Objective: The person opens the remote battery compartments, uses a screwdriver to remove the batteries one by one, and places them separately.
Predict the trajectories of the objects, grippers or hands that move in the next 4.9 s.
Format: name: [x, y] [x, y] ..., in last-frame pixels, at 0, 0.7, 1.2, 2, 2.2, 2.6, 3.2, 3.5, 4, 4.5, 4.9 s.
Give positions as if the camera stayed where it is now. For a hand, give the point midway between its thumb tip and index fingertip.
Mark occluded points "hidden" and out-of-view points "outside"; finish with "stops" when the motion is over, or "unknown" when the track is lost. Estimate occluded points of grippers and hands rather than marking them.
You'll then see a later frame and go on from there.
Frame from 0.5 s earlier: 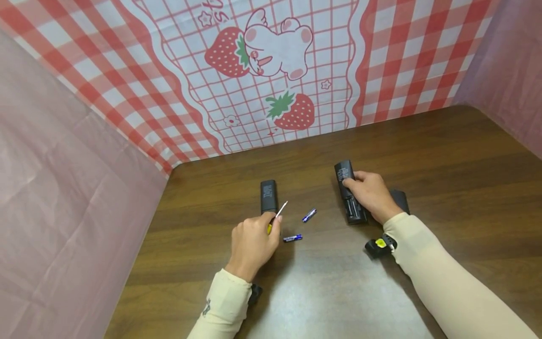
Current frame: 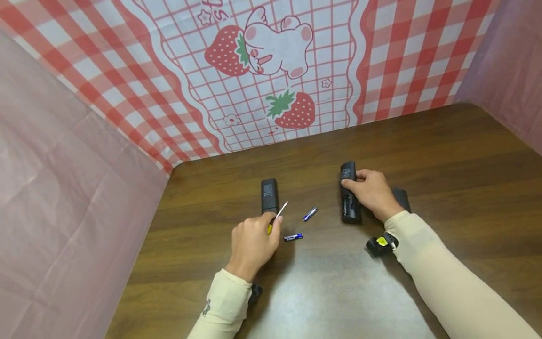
yellow-handled screwdriver: [274, 222] [269, 222] [265, 223] [257, 223] [250, 222] [233, 223] [220, 222] [219, 222] [218, 216] [221, 214] [225, 212]
left hand: [283, 218] [279, 218] [276, 218] [268, 216] [260, 216] [244, 216] [232, 214] [230, 214] [229, 207] [234, 205] [236, 203]

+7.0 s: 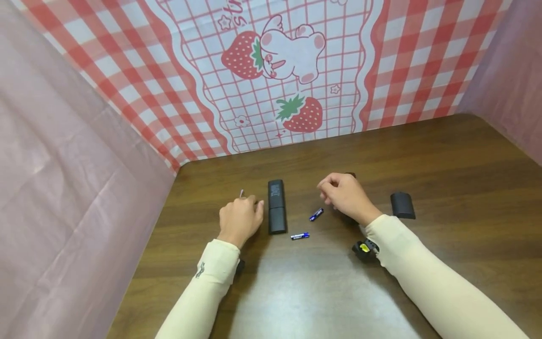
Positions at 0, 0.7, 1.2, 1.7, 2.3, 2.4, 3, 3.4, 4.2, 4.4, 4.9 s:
black remote control with batteries: [277, 206] [277, 206] [277, 206] [276, 207] [275, 206] [275, 207] [275, 206] [278, 204] [284, 200] stops
black battery cover: [278, 220] [278, 220] [278, 220] [277, 222] [277, 222] [277, 222] [277, 222] [282, 220] [290, 215] [291, 215] [295, 215]
right hand: [325, 187] [295, 202] [287, 210] [280, 211] [279, 212] [279, 212] [279, 211] [283, 206] [291, 199] stops

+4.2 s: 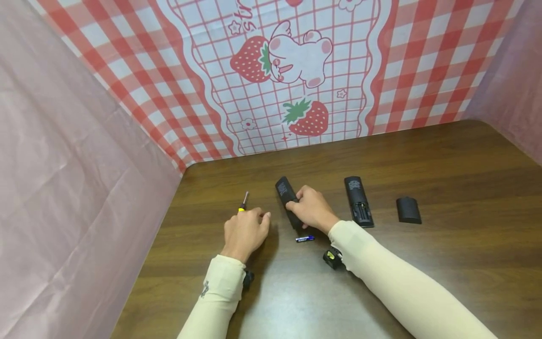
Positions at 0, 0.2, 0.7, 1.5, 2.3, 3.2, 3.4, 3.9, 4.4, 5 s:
left hand: [272, 214] [275, 211] [281, 204] [293, 188] [299, 184] [305, 182] [304, 181] stops

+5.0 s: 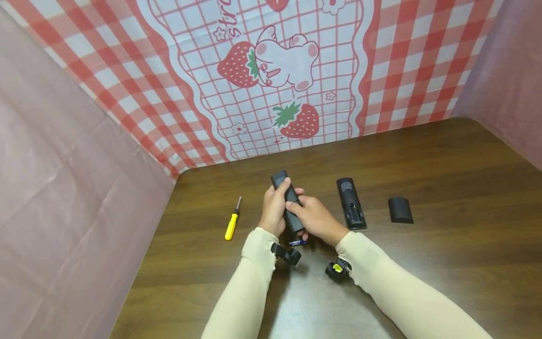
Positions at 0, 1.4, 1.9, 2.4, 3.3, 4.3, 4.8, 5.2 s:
black remote control with batteries: [288, 201] [286, 203] [280, 199] [275, 198] [276, 198] [270, 202] [261, 204] [255, 205]
black battery cover: [294, 219] [294, 221] [292, 212] [289, 211] [290, 209] [291, 208] [286, 220] [282, 224]
left hand: [295, 180] [290, 181] [280, 181] [274, 181] [274, 180] [268, 183] [259, 184] [252, 185]
right hand: [292, 207] [290, 209] [293, 206] [291, 211] [293, 211] [294, 208] [287, 220] [285, 226]

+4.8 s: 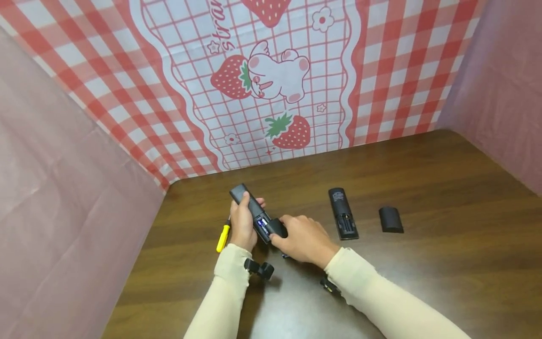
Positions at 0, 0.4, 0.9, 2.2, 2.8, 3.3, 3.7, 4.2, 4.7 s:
black remote control with batteries: [253, 213] [247, 214] [244, 215] [243, 217] [243, 217] [244, 216] [245, 215] [251, 218] [265, 225]
black battery cover: [279, 229] [275, 234] [269, 245] [268, 265] [269, 265] [272, 270] stops
left hand: [252, 193] [245, 194] [242, 195] [242, 196] [243, 195] [244, 194] [245, 193] [251, 196] [268, 199]
right hand: [280, 229] [278, 236] [272, 248] [276, 271] [279, 273] [277, 268] [277, 250] [279, 236] [277, 227]

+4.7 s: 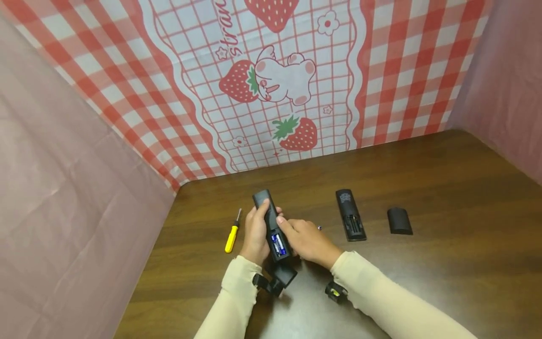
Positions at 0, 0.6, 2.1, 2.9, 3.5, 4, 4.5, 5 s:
black remote control with batteries: [272, 226] [281, 228] [286, 229] stops
left hand: [275, 200] [284, 202] [268, 217] [246, 226] [239, 229] [238, 231] [236, 235] [239, 236]

